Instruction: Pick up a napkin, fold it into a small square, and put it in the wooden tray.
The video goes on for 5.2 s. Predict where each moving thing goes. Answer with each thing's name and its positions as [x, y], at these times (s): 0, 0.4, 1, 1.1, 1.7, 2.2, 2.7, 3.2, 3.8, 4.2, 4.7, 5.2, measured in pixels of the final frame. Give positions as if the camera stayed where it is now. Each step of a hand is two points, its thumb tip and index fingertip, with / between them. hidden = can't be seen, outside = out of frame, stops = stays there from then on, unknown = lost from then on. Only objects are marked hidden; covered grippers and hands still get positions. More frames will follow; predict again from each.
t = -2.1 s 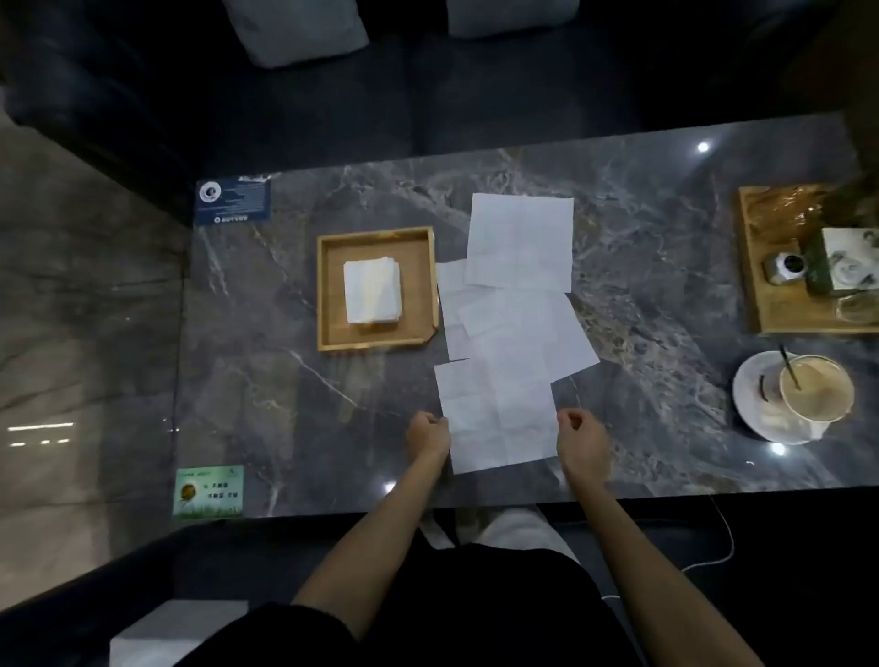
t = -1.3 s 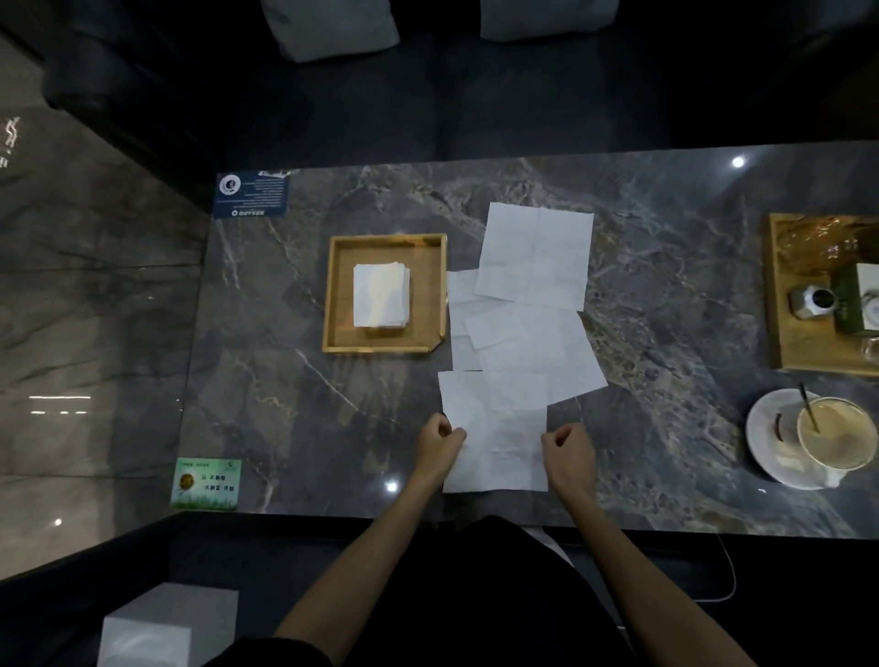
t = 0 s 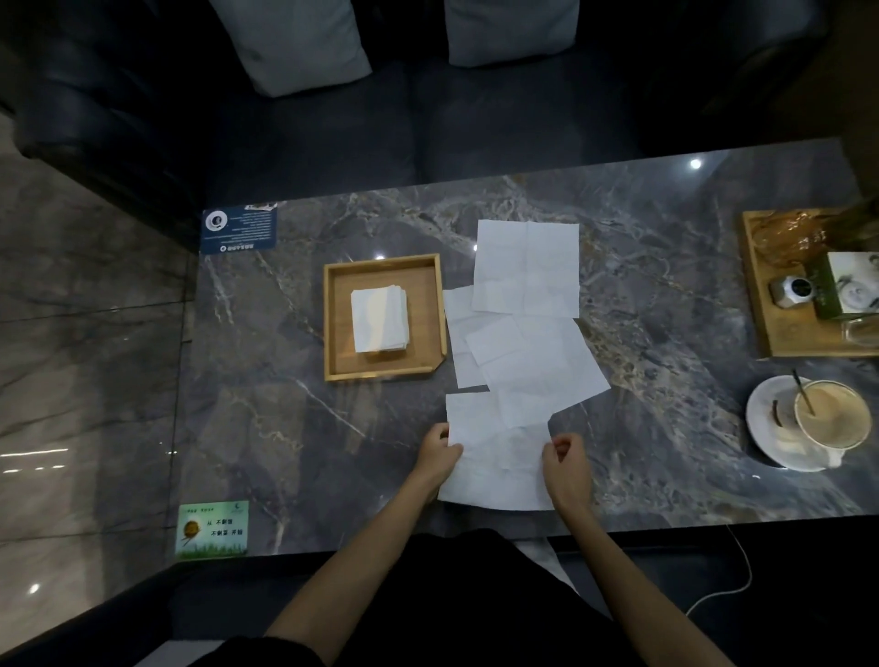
white paper napkin: [497, 451] [504, 388] outside outside hidden hidden hidden hidden hidden hidden hidden hidden
left hand: [458, 450]/[458, 433] [446, 386]/[446, 355] unknown
right hand: [550, 446]/[551, 448] [570, 382]/[572, 359] outside unknown

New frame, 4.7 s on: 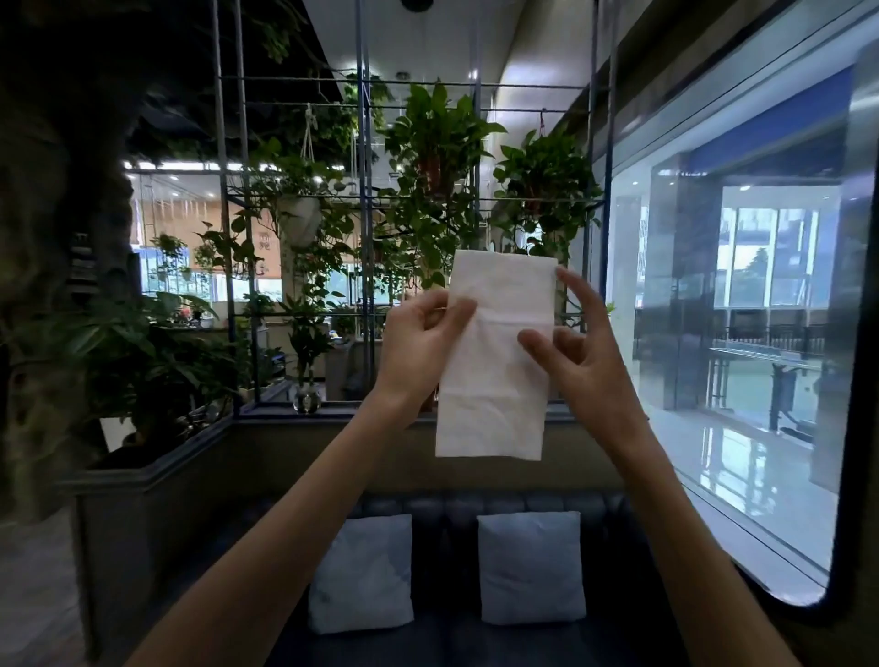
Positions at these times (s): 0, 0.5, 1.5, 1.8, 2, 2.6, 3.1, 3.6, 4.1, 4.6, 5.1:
white paper napkin: [496, 355] [489, 412] [493, 393] [491, 394] [480, 399] [463, 411] [479, 399] [480, 397] [471, 455] outside outside
left hand: [469, 299]/[472, 305] [457, 365]/[454, 341] [451, 373]/[454, 375] [450, 368]/[439, 340] [437, 365]/[424, 328] [447, 399]/[444, 366] [445, 377]/[441, 386] [468, 441]/[480, 407] [456, 453]/[457, 451] outside outside
right hand: [526, 331]/[555, 273] [510, 350]/[512, 339] [522, 364]/[540, 315] [523, 363]/[528, 321] [511, 384]/[510, 332] [503, 404]/[498, 361] [518, 370]/[513, 368] [494, 391]/[485, 400] [489, 443]/[483, 433] outside outside

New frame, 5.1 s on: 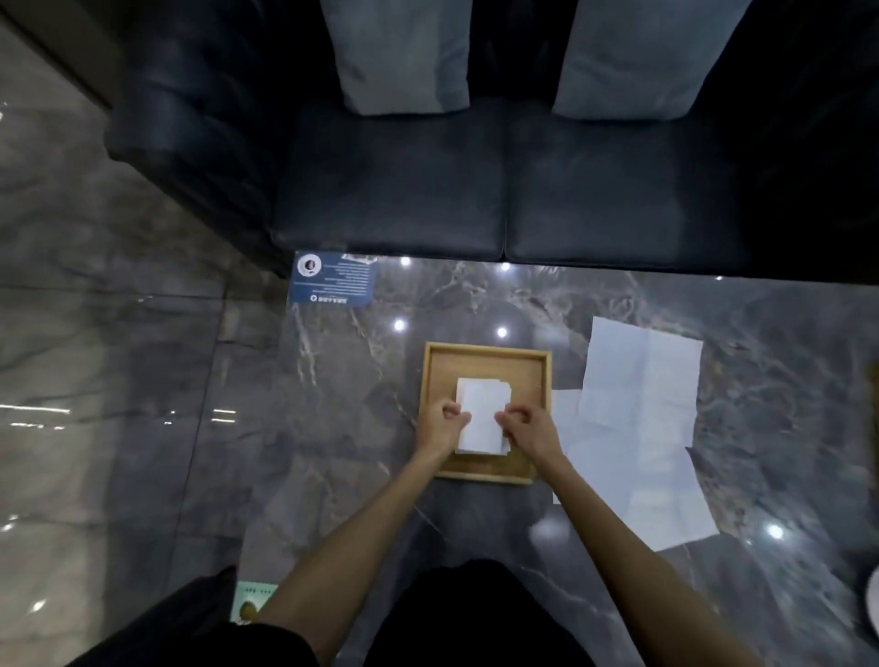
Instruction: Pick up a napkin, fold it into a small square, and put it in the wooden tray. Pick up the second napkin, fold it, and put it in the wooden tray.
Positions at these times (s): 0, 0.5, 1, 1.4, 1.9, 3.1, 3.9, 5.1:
white paper napkin: [651, 487] [651, 487] [651, 487] [651, 487] [651, 487] [676, 560] hidden hidden
left hand: [469, 417]/[463, 415] [451, 405]/[447, 419] [422, 429]/[419, 428] [422, 426]/[419, 424] [434, 462]/[414, 479] [607, 566]/[596, 556] unknown
right hand: [499, 412]/[505, 413] [521, 405]/[526, 410] [549, 427]/[553, 431] [548, 422]/[550, 423] [694, 485]/[694, 483] [695, 566]/[686, 569] unknown

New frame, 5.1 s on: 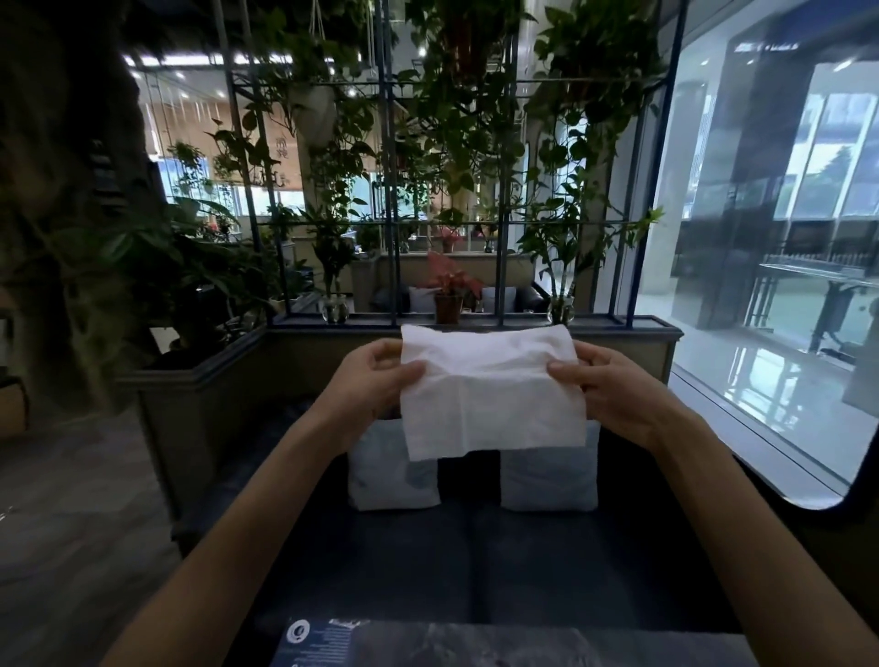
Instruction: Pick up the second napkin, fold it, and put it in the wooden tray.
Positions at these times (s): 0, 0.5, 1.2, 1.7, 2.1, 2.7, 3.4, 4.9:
white paper napkin: [492, 391] [497, 345] [508, 332] [497, 332] [510, 400] [485, 343] [488, 364] [505, 369]
left hand: [425, 367]/[423, 351] [425, 327]/[426, 295] [397, 287]/[413, 276] [390, 285]/[407, 274] [480, 341]/[479, 309] [464, 311]/[455, 289] [447, 308]/[451, 302] [474, 366]/[473, 354]
right hand: [546, 371]/[531, 351] [575, 328]/[561, 322] [602, 296]/[601, 296] [607, 293]/[585, 286] [508, 302]/[469, 240] [505, 330]/[540, 261] [523, 310]/[522, 302] [529, 335]/[523, 337]

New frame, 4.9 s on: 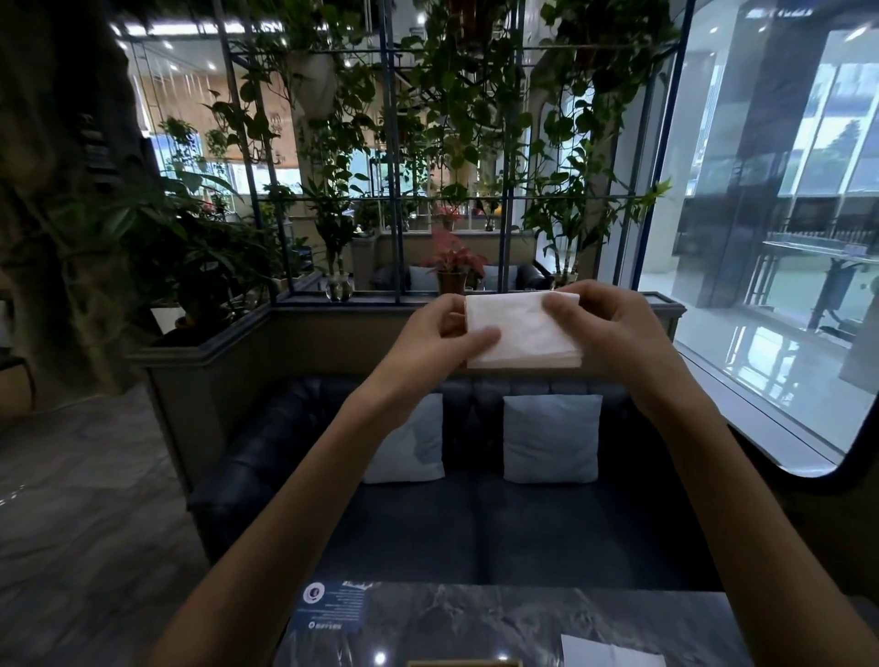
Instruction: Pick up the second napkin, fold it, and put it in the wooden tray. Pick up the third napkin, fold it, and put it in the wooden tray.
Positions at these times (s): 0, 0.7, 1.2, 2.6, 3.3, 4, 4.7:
white paper napkin: [523, 330] [499, 391] [473, 516] outside stops
white paper napkin: [611, 653] [611, 653] [611, 653] outside [615, 639] [442, 434] [485, 470]
left hand: [493, 328]/[491, 317] [465, 386]/[470, 386] [453, 514]/[451, 515] [577, 666]/[557, 666] [580, 602]/[576, 598] [445, 347]/[457, 332] [416, 419]/[454, 438]
right hand: [548, 296]/[541, 299] [511, 386]/[503, 383] [490, 512]/[489, 509] outside outside [475, 384]/[471, 371] [531, 420]/[526, 422]

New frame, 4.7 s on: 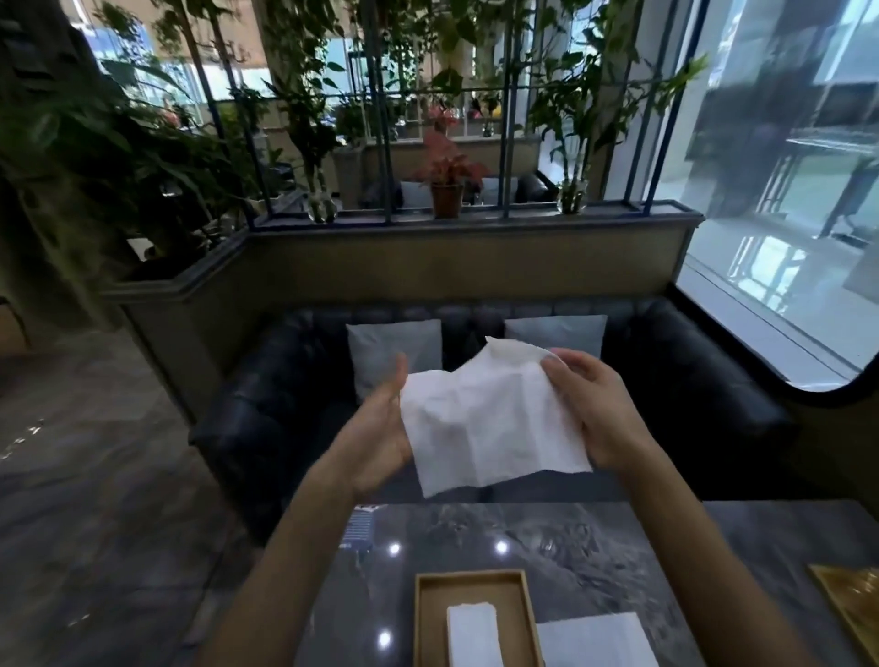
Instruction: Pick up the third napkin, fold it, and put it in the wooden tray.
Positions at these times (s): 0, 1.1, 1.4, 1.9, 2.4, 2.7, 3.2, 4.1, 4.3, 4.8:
white paper napkin: [492, 418] [505, 275] [495, 287] [504, 260] [542, 341] [510, 303] [522, 281] [541, 294] [520, 282] [531, 297]
left hand: [408, 360]/[454, 379] [419, 215]/[411, 207] [404, 238]/[405, 237] [390, 219]/[397, 222] [523, 266]/[544, 264] [484, 245]/[502, 235] [470, 231]/[472, 211] [500, 293]/[487, 229] [485, 272]/[490, 237] [484, 281]/[493, 288]
right hand: [544, 355]/[537, 357] [590, 226]/[591, 214] [585, 244]/[586, 240] [604, 192]/[607, 190] [539, 179]/[517, 145] [538, 287]/[553, 197] [559, 231]/[561, 209] [579, 196]/[563, 160] [550, 305]/[541, 215] [563, 262]/[555, 268]

